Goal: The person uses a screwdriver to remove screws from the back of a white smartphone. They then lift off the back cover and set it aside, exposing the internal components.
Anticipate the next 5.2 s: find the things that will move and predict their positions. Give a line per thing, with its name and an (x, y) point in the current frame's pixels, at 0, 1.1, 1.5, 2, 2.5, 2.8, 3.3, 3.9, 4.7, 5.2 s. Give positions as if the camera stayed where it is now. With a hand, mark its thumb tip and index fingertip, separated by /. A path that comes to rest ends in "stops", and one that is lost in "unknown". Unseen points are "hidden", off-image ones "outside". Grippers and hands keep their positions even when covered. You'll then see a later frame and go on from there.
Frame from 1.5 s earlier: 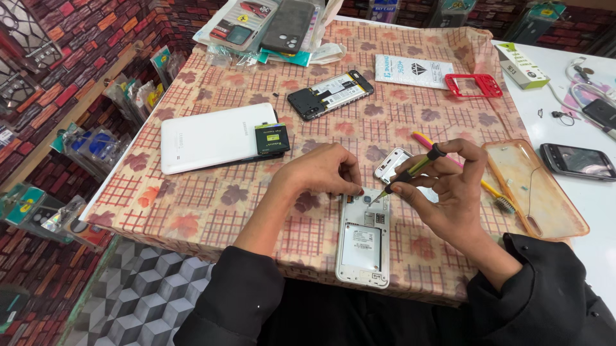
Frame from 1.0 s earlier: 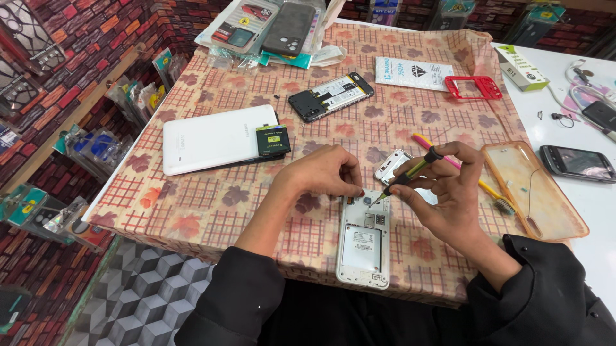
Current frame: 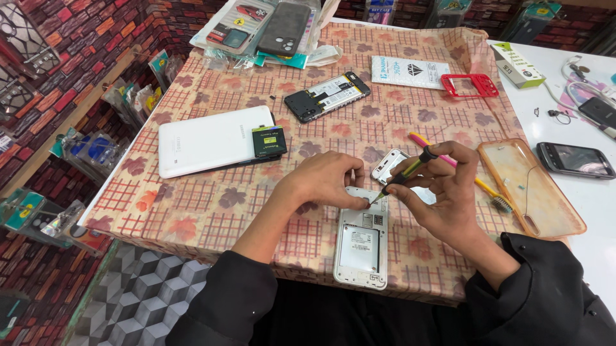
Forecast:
black and green precision screwdriver: (405, 174) (405, 178) (405, 177) (405, 177) (404, 177) (403, 176) (397, 175) (395, 185) (381, 179) (391, 168)
left hand: (360, 210)/(351, 186) (363, 209)/(354, 187) (363, 209)/(352, 187) (363, 210)/(354, 185) (363, 209)/(353, 186) (364, 209)/(353, 187) (364, 209)/(353, 187) (364, 208)/(352, 188) (362, 208)/(345, 191) (355, 232)/(349, 205)
right hand: (395, 188)/(433, 153) (394, 191)/(433, 159) (395, 189)/(433, 158) (396, 191)/(433, 159) (394, 190)/(432, 158) (394, 190)/(432, 159) (395, 194)/(421, 157) (374, 200)/(419, 165) (378, 202)/(388, 165) (394, 185)/(414, 146)

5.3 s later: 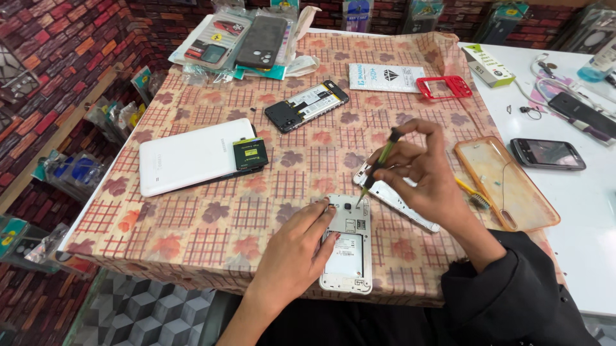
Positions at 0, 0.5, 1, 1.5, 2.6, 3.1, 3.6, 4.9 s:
black and green precision screwdriver: (380, 161) (426, 166) (420, 157) (392, 154) (379, 166) (380, 164) (379, 167) (356, 179)
white smartphone with open back: (346, 243) (344, 238) (341, 229) (353, 235) (365, 229) (362, 239) stops
left hand: (335, 236)/(329, 209) (332, 238)/(326, 209) (329, 236)/(320, 208) (335, 236)/(335, 230) (345, 227)/(344, 224) (347, 252)/(339, 232) (347, 254)/(339, 231) (344, 245)/(339, 233)
right hand: (380, 173)/(401, 132) (423, 177)/(451, 140) (417, 171)/(449, 137) (393, 165)/(419, 130) (375, 176)/(411, 144) (375, 179)/(408, 144) (374, 182)/(409, 147) (345, 195)/(367, 161)

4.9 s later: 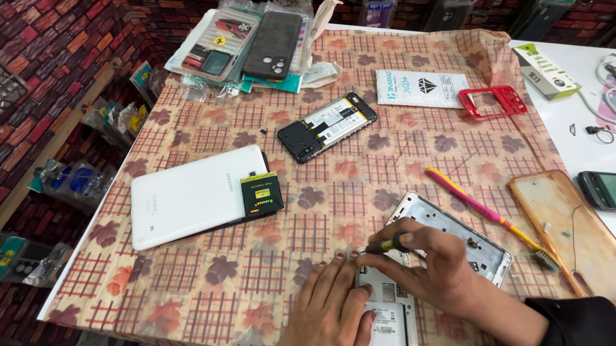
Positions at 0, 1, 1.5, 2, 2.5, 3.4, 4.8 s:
black and green precision screwdriver: (385, 246) (378, 235) (387, 233) (373, 252) (384, 229) (461, 188) (452, 203)
right hand: (370, 259)/(402, 232) (386, 255)/(401, 226) (376, 250)/(411, 219) (371, 268)/(384, 241) (379, 251)/(407, 212) (456, 216)/(468, 153) (448, 230)/(455, 164)

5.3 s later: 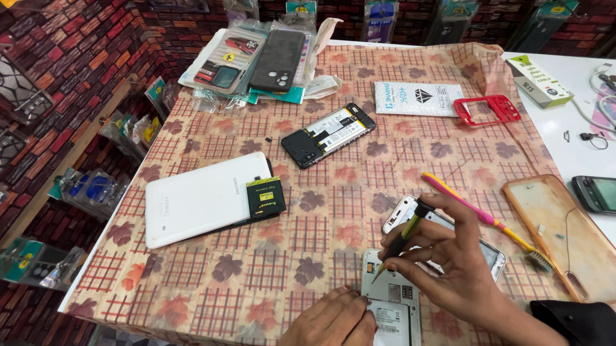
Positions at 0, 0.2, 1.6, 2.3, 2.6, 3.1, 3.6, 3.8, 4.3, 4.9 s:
black and green precision screwdriver: (401, 237) (398, 241) (389, 255) (388, 256) (391, 254) (389, 259) (389, 261) (380, 276) (394, 276) (388, 285)
right hand: (396, 265)/(425, 198) (392, 269)/(419, 204) (386, 280)/(408, 217) (384, 284)/(405, 223) (385, 280)/(411, 223) (383, 284)/(406, 228) (382, 286)/(406, 231) (385, 298)/(391, 256) (380, 294)/(418, 264) (376, 303)/(412, 275)

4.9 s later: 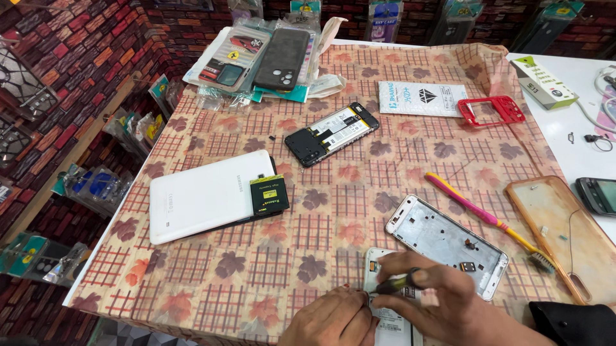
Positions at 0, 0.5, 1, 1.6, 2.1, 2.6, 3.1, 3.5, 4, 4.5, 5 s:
black and green precision screwdriver: (395, 284) (391, 259) (454, 211) (454, 212) (461, 214) (411, 274) (402, 274) (403, 274) (404, 279) (406, 282) (408, 307)
white smartphone with open back: (394, 304) (393, 301) (393, 296) (391, 291) (388, 288) (375, 274) stops
left hand: (373, 316)/(362, 309) (382, 335)/(365, 324) (372, 330)/(366, 326) (368, 326)/(365, 322) (368, 321)/(363, 318) (391, 337)/(357, 312) stops
right hand: (381, 303)/(419, 275) (391, 286)/(414, 232) (456, 240)/(464, 172) (455, 241)/(457, 173) (460, 244)/(473, 172) (416, 304)/(415, 230) (408, 305)/(407, 235) (408, 307)/(408, 235) (412, 312)/(413, 244) (415, 313)/(417, 245) (410, 333)/(420, 290)

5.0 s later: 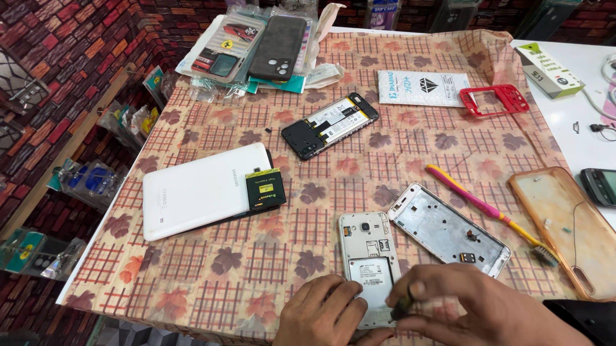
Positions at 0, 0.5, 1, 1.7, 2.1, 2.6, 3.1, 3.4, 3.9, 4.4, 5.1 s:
black and green precision screwdriver: (404, 303) (416, 321) (407, 319) (413, 303) (408, 298) (415, 303) (405, 293) (401, 274) (472, 206) (464, 204) (447, 231)
left hand: (388, 331)/(354, 307) (386, 331)/(355, 306) (386, 330)/(355, 306) (385, 331)/(356, 305) (386, 335)/(360, 307) (384, 331)/(360, 303) (383, 332)/(357, 304) (383, 331)/(359, 305) (381, 336)/(359, 308) (373, 334)/(359, 310) (380, 335)/(361, 311)
right hand: (407, 329)/(417, 285) (412, 338)/(435, 313) (417, 320)/(432, 316) (411, 333)/(431, 282) (422, 329)/(433, 287) (405, 331)/(432, 294) (416, 322)/(422, 283) (405, 308)/(416, 250) (474, 227)/(486, 170) (463, 225)/(480, 172) (438, 248)/(474, 197)

